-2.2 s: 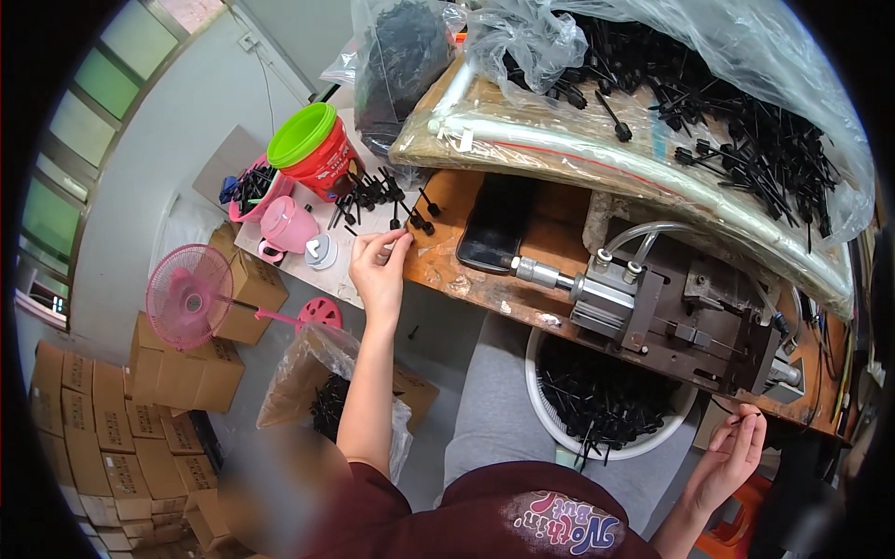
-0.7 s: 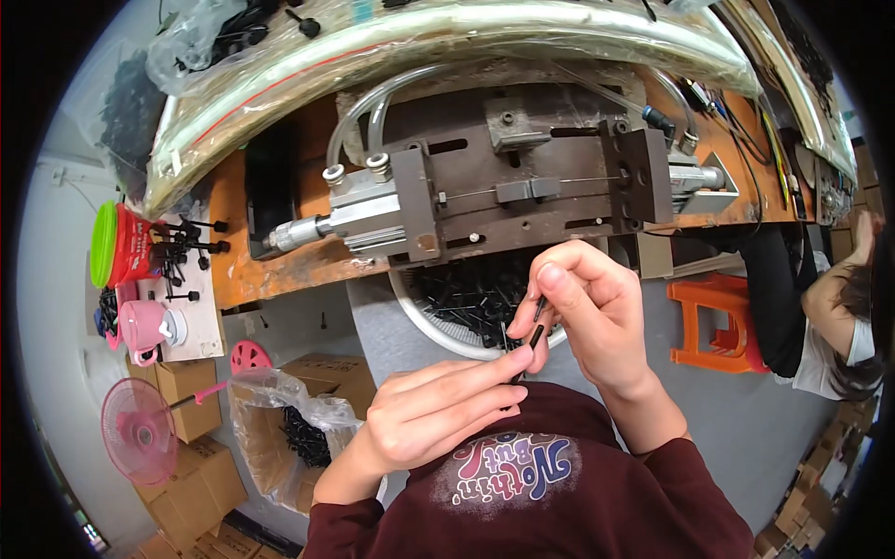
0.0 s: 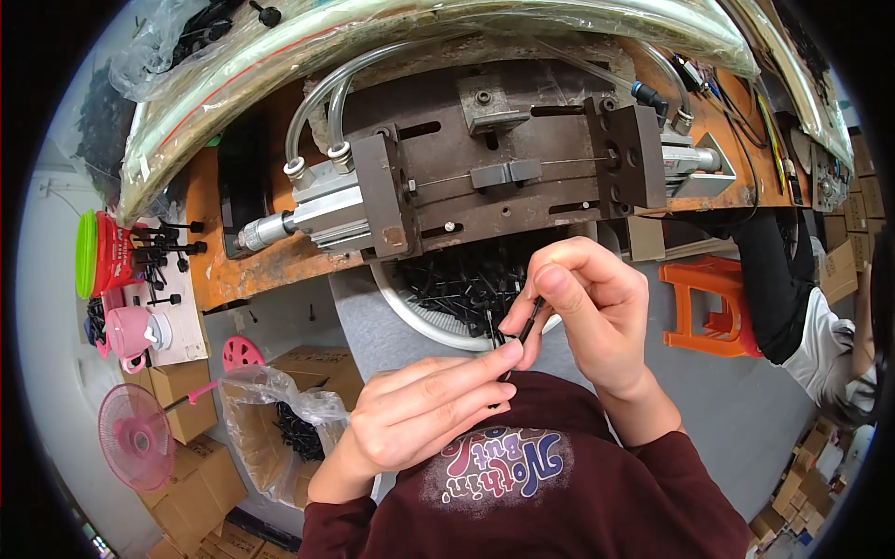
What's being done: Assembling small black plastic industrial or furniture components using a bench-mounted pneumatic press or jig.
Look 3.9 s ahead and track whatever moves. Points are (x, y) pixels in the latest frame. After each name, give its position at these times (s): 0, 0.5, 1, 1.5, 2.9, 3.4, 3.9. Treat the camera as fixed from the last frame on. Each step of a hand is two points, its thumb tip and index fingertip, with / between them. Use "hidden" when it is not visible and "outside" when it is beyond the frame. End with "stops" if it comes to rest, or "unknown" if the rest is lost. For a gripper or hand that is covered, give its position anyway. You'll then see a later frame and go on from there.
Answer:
black plastic wand with cap: (515, 349) (519, 351) (532, 332) (526, 341) (557, 356) (569, 348) (270, 387)
small black brush tip: (537, 306) (538, 313) (554, 279) hidden (575, 292) hidden hidden
left hand: (494, 405)/(502, 377) (501, 408)/(509, 377) (509, 399)/(520, 374) (486, 386)/(507, 364) (537, 405)/(543, 379) (546, 393)/(552, 372) (307, 400)/(267, 393)
right hand: (547, 269)/(525, 286) (543, 285)/(519, 293) (568, 265)/(539, 275) (544, 292)/(528, 277) (608, 292)/(564, 294) (607, 273)/(583, 262) unknown

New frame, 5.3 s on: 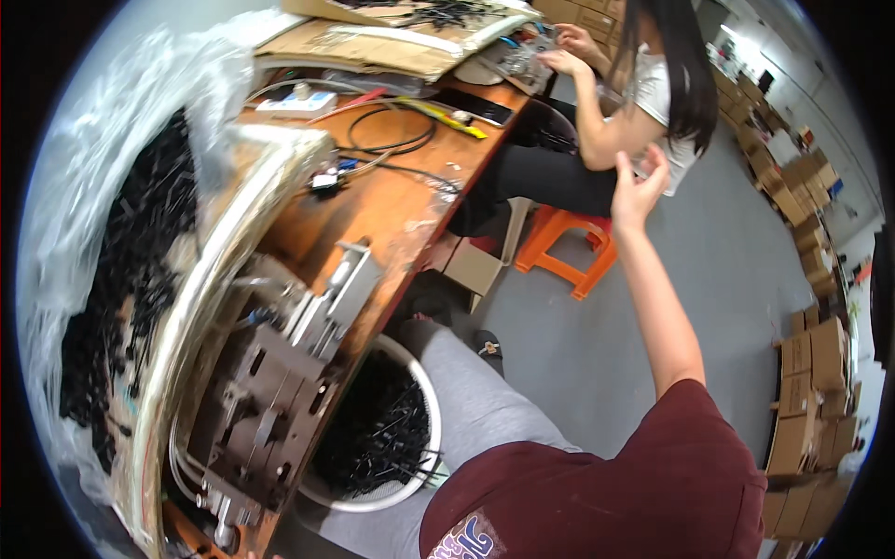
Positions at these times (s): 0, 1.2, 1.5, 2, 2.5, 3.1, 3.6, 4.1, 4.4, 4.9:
black plastic wand with cap: hidden hidden hidden hidden hidden hidden (366, 511) (372, 496) (375, 488) (380, 477)
left hand: (265, 557)/outside (340, 483)/(307, 468) (354, 473)/(324, 453) (352, 475)/(323, 461) (369, 486)/(347, 466) (371, 489)/(360, 476) (369, 502)/(357, 485) (414, 506)/(396, 493) (423, 495)/(405, 488) (390, 473)/(384, 479)
right hand: (619, 153)/(651, 146) (663, 110)/(654, 121) (720, 99)/(696, 113) (635, 137)/(628, 152) (507, 389)/(502, 381) (489, 380)/(491, 375) (483, 384)/(483, 378) (458, 411)/(451, 408) (432, 455)/(424, 452) (400, 473)/(382, 463)

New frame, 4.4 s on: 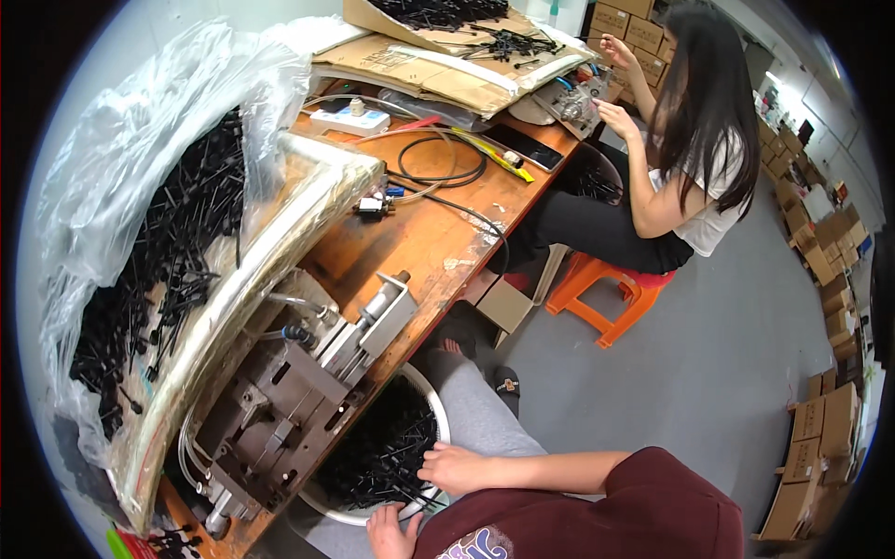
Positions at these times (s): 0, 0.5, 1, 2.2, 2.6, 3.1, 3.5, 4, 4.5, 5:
black plastic wand with cap: (374, 504) (381, 494) (370, 482) hidden hidden (381, 506) (380, 510) (380, 514) hidden hidden
left hand: (420, 519)/(403, 508) (392, 491)/(384, 496) (357, 483)/(352, 481) (367, 490)/(329, 476) (379, 499)/(352, 476) (384, 525)/(373, 495) (395, 532)/(389, 507) (410, 531)/(402, 505) (337, 528)/(334, 510) (126, 372)/(111, 346)
right hand: (436, 482)/(430, 478) (402, 493)/(386, 481) (384, 491)/(363, 473) outside outside outside outside outside outside (417, 521)/(407, 515)

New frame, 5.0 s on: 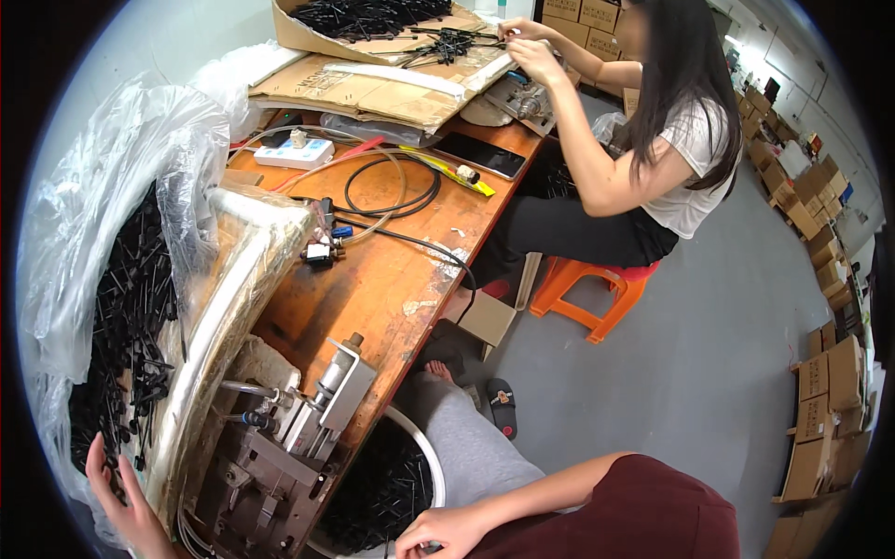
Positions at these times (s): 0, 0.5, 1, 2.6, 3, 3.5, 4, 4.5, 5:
black plastic wand with cap: hidden hidden hidden hidden (271, 538) (269, 501) (265, 498) (266, 497) (242, 538)
left hand: (118, 462)/(99, 439) (129, 437)/(108, 414) (130, 447)/(106, 419) (166, 545)/(136, 514) outside/(297, 552) (329, 530)/(309, 525) (325, 528)/(304, 522) (327, 527)/(306, 522) outside
right hand: outside (403, 512)/(402, 509) (403, 513)/(400, 511) (143, 416)/(130, 389) (148, 412)/(145, 408) (150, 398)/(147, 389) (143, 387)/(143, 388) (95, 382)/(104, 362) (255, 545)/(246, 531)

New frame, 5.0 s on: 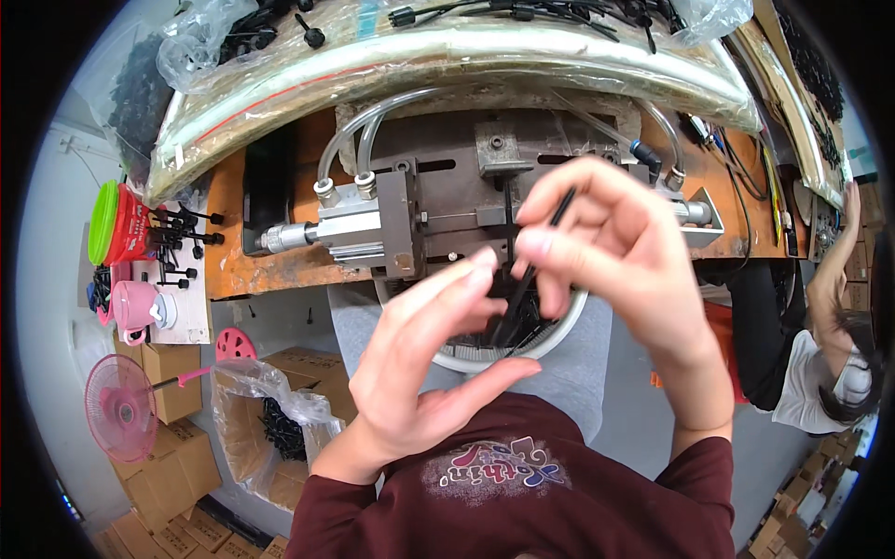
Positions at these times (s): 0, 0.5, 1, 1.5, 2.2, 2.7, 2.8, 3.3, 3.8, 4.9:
black plastic wand with cap: (533, 266) (542, 316) (540, 331) (529, 322) (511, 203) (513, 202) (512, 203) (501, 374) hidden (490, 399)
bunch of black plastic wands: hidden hidden hidden hidden hidden outside outside outside outside (693, 46)
left hand: (533, 359)/(484, 269) (519, 397)/(530, 359) (516, 406)/(521, 380) (506, 388)/(516, 359) (511, 289)/(515, 261) (511, 290)/(515, 265) (515, 294)/(516, 270) (501, 390)/(506, 371) (491, 362)/(492, 345) (473, 301)/(465, 258)
right hand: (531, 243)/(528, 216) (573, 246)/(538, 272) (566, 276)/(539, 298) (535, 303)/(521, 298) (554, 332)/(556, 319) (603, 29)/(606, 6) (578, 3)/outside (552, 12)/outside (562, 4)/outside (631, 16)/(612, 9)

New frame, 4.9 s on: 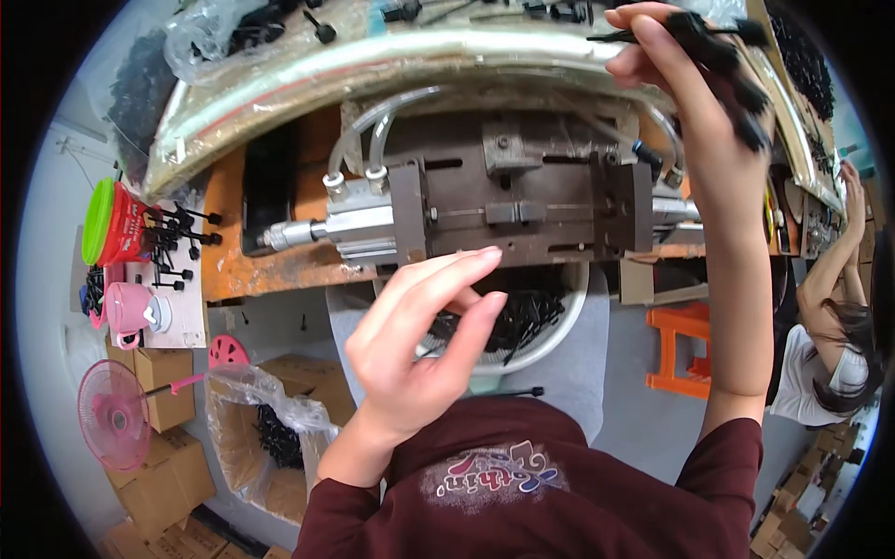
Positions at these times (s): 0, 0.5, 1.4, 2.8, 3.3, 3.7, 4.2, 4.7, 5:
black plastic wand with cap: (506, 393) (527, 370) (541, 354) (518, 201) (532, 203) hidden hidden hidden hidden
bunch of black plastic wands: (699, 56) (710, 284) (685, 329) (542, 15) (661, 136) (609, 328) (623, 293) (657, 323) (640, 327)
left hand: (487, 297)/(483, 253) (495, 362)/(496, 350) (532, 361)/(529, 356) (524, 288)/(522, 265) (542, 288)/(542, 257) (582, 331)/(581, 276) (521, 323)/(503, 301) (529, 293)/(528, 267) (522, 289)/(523, 260)
right hand: (643, 27)/(624, 19) (690, 252)/(693, 226) (631, 308)/(661, 291) (580, 14)/outside (638, 109)/(622, 64) (592, 282)/(591, 225) (620, 230)/(628, 189) (619, 270)/(636, 268) (611, 275)/(620, 269)

